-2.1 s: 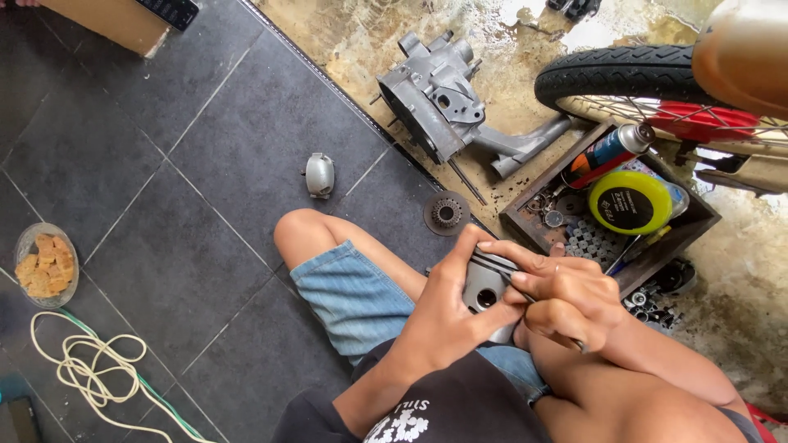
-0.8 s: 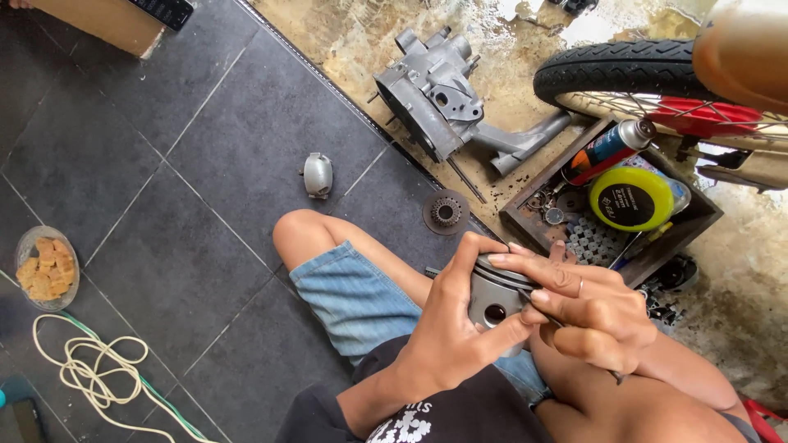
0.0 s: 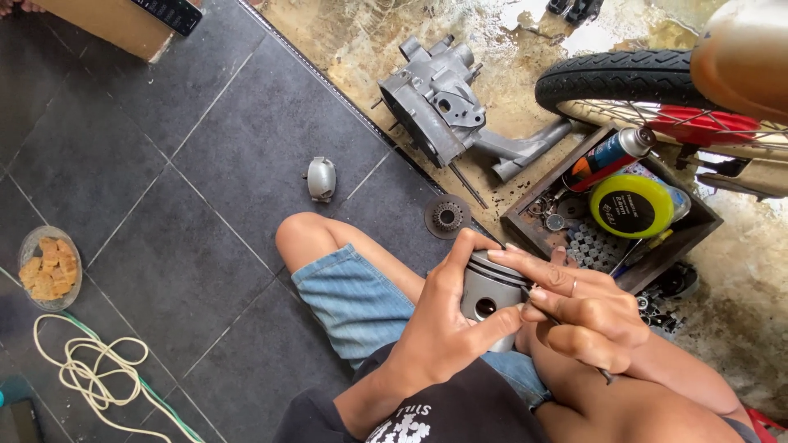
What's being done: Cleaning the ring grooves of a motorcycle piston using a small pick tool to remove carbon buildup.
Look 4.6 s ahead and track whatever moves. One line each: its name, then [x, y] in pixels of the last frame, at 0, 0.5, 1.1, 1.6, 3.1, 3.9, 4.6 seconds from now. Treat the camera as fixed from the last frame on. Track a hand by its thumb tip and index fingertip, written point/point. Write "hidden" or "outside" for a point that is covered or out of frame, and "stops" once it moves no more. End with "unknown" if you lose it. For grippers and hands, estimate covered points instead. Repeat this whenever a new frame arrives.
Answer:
silver motorcycle piston: [495, 295] [497, 295] [503, 287] [498, 272] [503, 275] [495, 278] [501, 286]
thin metal pick tool: [566, 332] [566, 320] [628, 299] [596, 295] [586, 317] [590, 323] [589, 335]
left hand: [522, 312]/[500, 257] [529, 314]/[504, 254] [527, 322]/[505, 239] [540, 310]/[507, 225] [540, 308]/[515, 230] [531, 314]/[510, 242] [538, 321]/[516, 252]
right hand: [525, 318]/[550, 335] [526, 309]/[557, 328] [593, 302]/[654, 283] [570, 314]/[644, 296] [544, 320]/[614, 330] [545, 331]/[624, 340] [553, 335]/[610, 350]

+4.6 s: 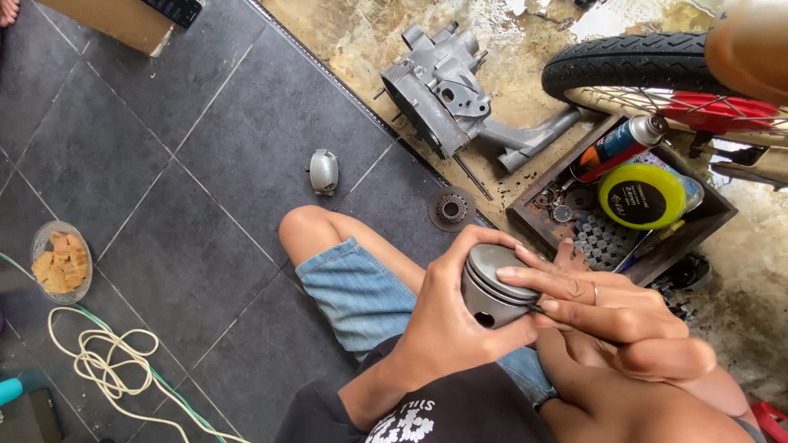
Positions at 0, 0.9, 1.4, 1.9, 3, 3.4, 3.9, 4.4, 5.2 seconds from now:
silver motorcycle piston: [500, 284] [500, 278] [503, 281] [493, 276] [491, 282] [502, 302] [502, 294] [502, 291] [493, 268]
thin metal pick tool: [591, 335] [588, 336] [584, 344] [566, 320] [554, 315] [541, 335] [583, 352] [576, 346] [572, 288]
left hand: [538, 320]/[515, 250] [541, 311]/[515, 240] [540, 313]/[516, 241] [533, 309]/[511, 242] [524, 318]/[505, 248] [539, 338]/[519, 266] [545, 342]/[529, 265] [539, 331]/[515, 253] [527, 299]/[511, 236]
right hand: [553, 335]/[612, 350] [567, 326]/[621, 355] [551, 329]/[603, 345] [530, 317]/[586, 338] [537, 344]/[551, 336] [515, 350]/[556, 367] [561, 347]/[593, 359] [527, 330]/[544, 319] [545, 294]/[601, 304]

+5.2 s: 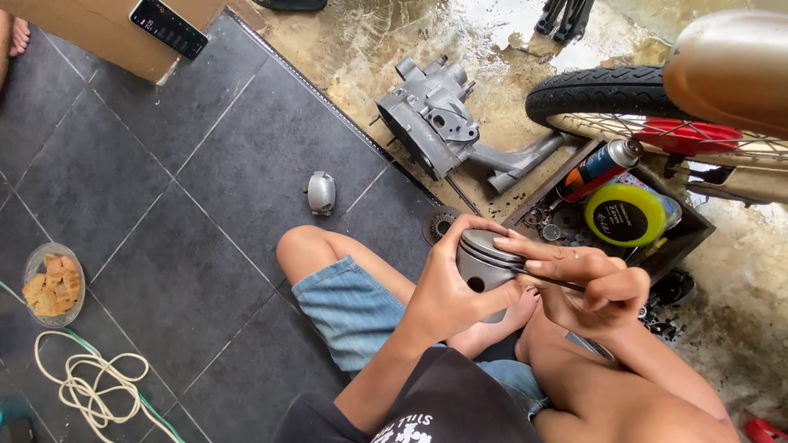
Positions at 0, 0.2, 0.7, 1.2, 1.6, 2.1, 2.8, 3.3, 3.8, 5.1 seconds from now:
silver motorcycle piston: [490, 265] [489, 262] [498, 268] [496, 269] [495, 265] [512, 269] [516, 261] [516, 263] [516, 261] [511, 279]
thin metal pick tool: [564, 283] [575, 292] [572, 298] [569, 306] [583, 291] [560, 308] [573, 313] [582, 308] [552, 305] [589, 327]
left hand: [522, 292]/[506, 235] [527, 290]/[505, 234] [530, 298]/[506, 229] [531, 297]/[506, 230] [532, 289]/[507, 228] [533, 297]/[511, 224] [531, 288]/[508, 216] [534, 288]/[510, 219] [519, 285]/[511, 222] [544, 318]/[520, 239]
right hand: [539, 290]/[590, 297] [545, 291]/[608, 304] [547, 303]/[605, 313] [535, 299]/[605, 322] [549, 298]/[613, 303] [525, 301]/[581, 324] [530, 303]/[577, 329] [537, 297]/[596, 318] [522, 296]/[554, 301] [543, 313]/[590, 339]

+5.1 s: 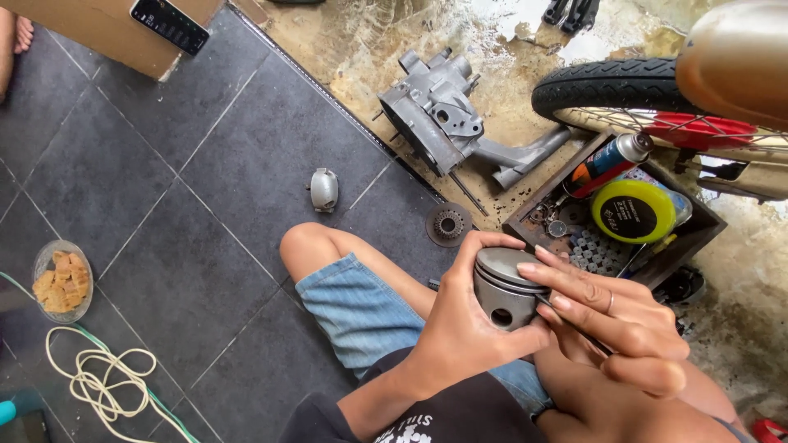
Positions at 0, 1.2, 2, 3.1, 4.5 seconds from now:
thin metal pick tool: [590, 337] [592, 332] [582, 319] [595, 322] [601, 307]
left hand: [543, 329]/[518, 247] [532, 329]/[517, 249] [530, 320]/[505, 247] [541, 323]/[516, 249] [537, 313]/[520, 241]
right hand: [542, 322]/[591, 350] [559, 340]/[627, 354] [537, 316]/[619, 332] [551, 320]/[624, 333] [562, 304]/[640, 311]

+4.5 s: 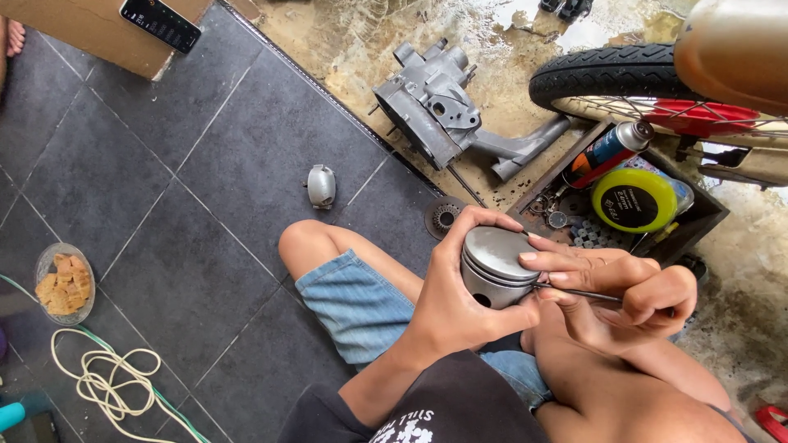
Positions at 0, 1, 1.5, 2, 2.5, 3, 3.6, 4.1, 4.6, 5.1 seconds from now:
thin metal pick tool: [598, 295] [589, 302] [571, 300] [591, 294] [580, 304] [580, 301] [589, 304] [571, 306] [592, 296] [595, 286]
left hand: [534, 302]/[516, 231] [534, 306]/[515, 234] [532, 291]/[510, 223] [539, 295]/[508, 226] [535, 288]/[500, 217] [538, 285]/[505, 219] [541, 304]/[514, 229] [536, 294]/[510, 223] [543, 287]/[500, 213] [539, 282]/[489, 214]
right hand: [560, 294]/[636, 299] [547, 302]/[627, 311] [527, 290]/[584, 306] [549, 294]/[618, 303] [533, 297]/[604, 321] [534, 291]/[598, 310] [542, 300]/[622, 313] [527, 299]/[585, 316] [547, 292]/[616, 312] [551, 285]/[619, 291]

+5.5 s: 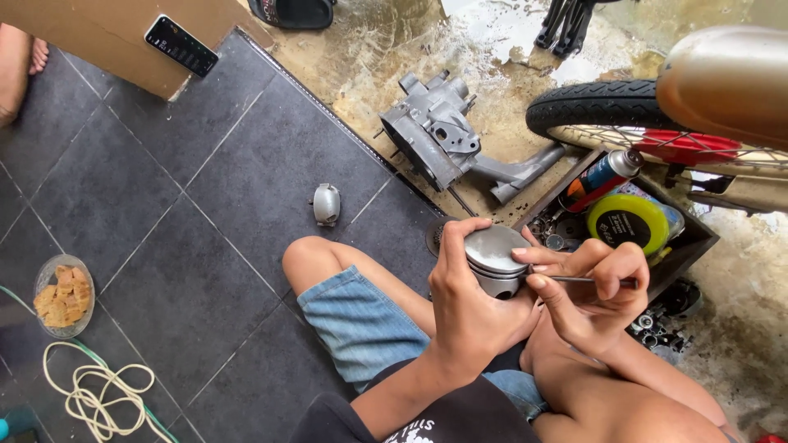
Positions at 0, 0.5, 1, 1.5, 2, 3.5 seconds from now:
silver motorcycle piston: [496, 261] [495, 265] [502, 261] [495, 268] [502, 262] [508, 241]
thin metal pick tool: [581, 279] [588, 281] [591, 288] [615, 263] [608, 255] hidden
left hand: [534, 280]/[486, 221] [540, 283]/[487, 225] [544, 279]/[488, 221] [531, 290]/[508, 226] [531, 284]/[515, 223] [536, 262]/[508, 208]
right hand: [538, 283]/[599, 282] [548, 283]/[609, 289] [544, 292]/[614, 292] [585, 262]/[642, 259] [574, 260]/[636, 252] [537, 281]/[523, 251]

